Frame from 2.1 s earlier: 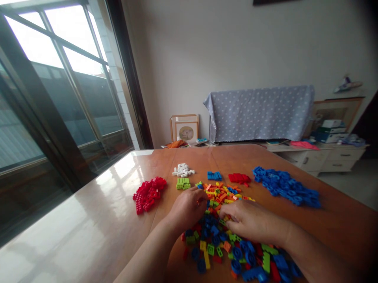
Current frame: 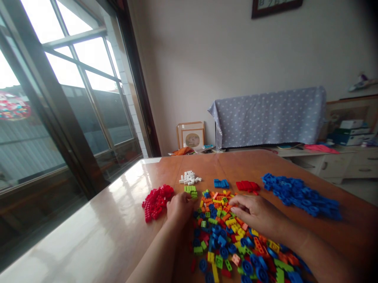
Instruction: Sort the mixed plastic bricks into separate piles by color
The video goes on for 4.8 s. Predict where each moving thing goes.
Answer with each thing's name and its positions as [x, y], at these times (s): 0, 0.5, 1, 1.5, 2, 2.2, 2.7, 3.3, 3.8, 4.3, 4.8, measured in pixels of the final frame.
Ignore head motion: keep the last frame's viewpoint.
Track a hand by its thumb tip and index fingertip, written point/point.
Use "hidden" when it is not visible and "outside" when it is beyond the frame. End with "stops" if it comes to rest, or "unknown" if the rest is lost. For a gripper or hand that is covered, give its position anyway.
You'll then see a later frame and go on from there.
lime green brick: hidden hidden hidden hidden hidden hidden hidden [224, 217] [225, 217] [222, 214] [207, 207]
left hand: [191, 202]/[191, 199] [193, 204]/[195, 204] [199, 206]/[199, 210] [207, 207]/[202, 209] [218, 209]/[217, 209] [210, 200]/[209, 202] [211, 208]/[210, 208] [216, 214]/[215, 213] [216, 219]/[220, 216] [220, 216]/[219, 215] [183, 200]/[182, 200]
right hand: [235, 210]/[232, 211] [235, 208]/[233, 209] [239, 219]/[241, 219] [245, 226]/[239, 217] [243, 224]/[239, 217] [240, 224]/[236, 218] [227, 243]/[222, 233] [240, 210]/[238, 203] [233, 219]/[231, 219] [229, 216]/[228, 217] [235, 208]/[232, 208]

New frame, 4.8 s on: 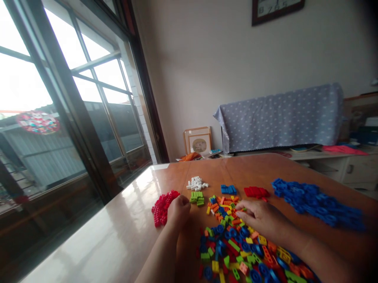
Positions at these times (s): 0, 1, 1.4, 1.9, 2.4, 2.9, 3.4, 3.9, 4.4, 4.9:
lime green brick: [213, 213] [192, 203] [192, 203] [194, 202] [194, 202] [194, 202] hidden hidden hidden hidden
left hand: [190, 206]/[189, 206] [190, 210]/[193, 209] [192, 211]/[196, 209] [213, 217]/[217, 218] [222, 226]/[225, 226] [223, 226]/[224, 225] [210, 210]/[211, 205] [196, 201]/[195, 201] [200, 204]/[199, 203] [203, 207]/[202, 204]
right hand: [241, 214]/[238, 214] [241, 214]/[240, 216] [241, 214]/[241, 216] [250, 217]/[248, 222] [244, 216]/[243, 220] [244, 215]/[243, 219] [246, 214]/[244, 216] stops

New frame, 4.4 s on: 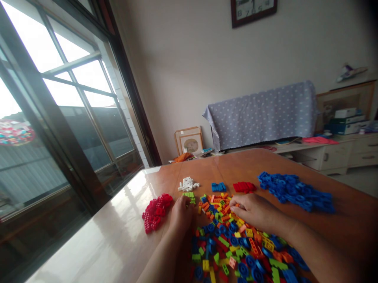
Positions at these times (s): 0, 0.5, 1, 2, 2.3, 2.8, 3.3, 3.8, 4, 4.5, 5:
left hand: [191, 205]/[190, 204] [194, 207]/[193, 205] [192, 212]/[191, 209] [189, 202]/[189, 204] [192, 203]/[193, 204] [196, 200]/[196, 199] [206, 196]/[205, 195] [209, 195]/[209, 193] [199, 190]/[200, 188] [183, 203]/[183, 203] [188, 206]/[188, 204]

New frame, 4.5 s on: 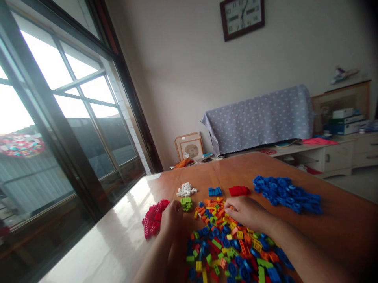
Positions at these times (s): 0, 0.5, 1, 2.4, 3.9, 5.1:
left hand: [181, 209]/[181, 209] [185, 211]/[186, 209] [189, 204]/[191, 205] [185, 194]/[183, 196] [181, 211]/[181, 216] [183, 210]/[182, 213]

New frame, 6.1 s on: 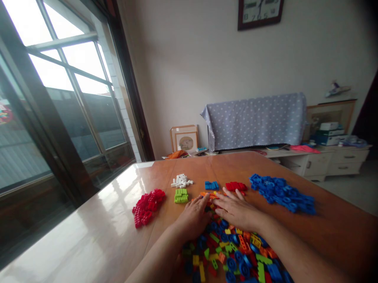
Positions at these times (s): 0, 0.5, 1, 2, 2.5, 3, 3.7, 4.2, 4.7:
lime green brick: hidden hidden hidden [181, 209] [176, 202] [176, 201] stops
left hand: [210, 216]/[210, 196] [211, 213]/[212, 200] [194, 201]/[197, 202] [179, 215]/[181, 210] [174, 207]/[174, 205] [172, 204]/[174, 200] [175, 205]/[174, 198] [175, 203]/[175, 197] [175, 202]/[174, 193]
right hand: [217, 212]/[211, 201] [218, 211]/[210, 200] [218, 207]/[211, 198] [222, 203]/[216, 199] stops

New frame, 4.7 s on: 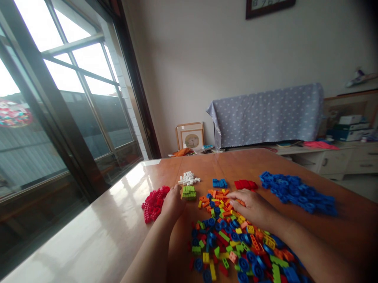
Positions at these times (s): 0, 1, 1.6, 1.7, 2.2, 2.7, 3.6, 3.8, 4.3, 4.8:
lime green brick: hidden hidden [191, 206] [190, 205] [195, 201] [195, 200] [193, 198] stops
left hand: [183, 199]/[182, 190] [196, 204]/[192, 212] [191, 212]/[192, 207] [190, 210]/[191, 207] [191, 205]/[191, 206] [195, 203]/[191, 204] [192, 203]/[191, 204] [192, 203]/[190, 204] [200, 207]/[200, 208] [210, 215]/[213, 216]
right hand: [233, 202]/[226, 198] [231, 211]/[225, 204] [231, 209]/[225, 203] [232, 209]/[225, 202] [231, 210]/[226, 204] [231, 210]/[225, 204] [231, 210]/[225, 204] [231, 210]/[225, 205] [232, 213]/[225, 205] [244, 207]/[240, 211]

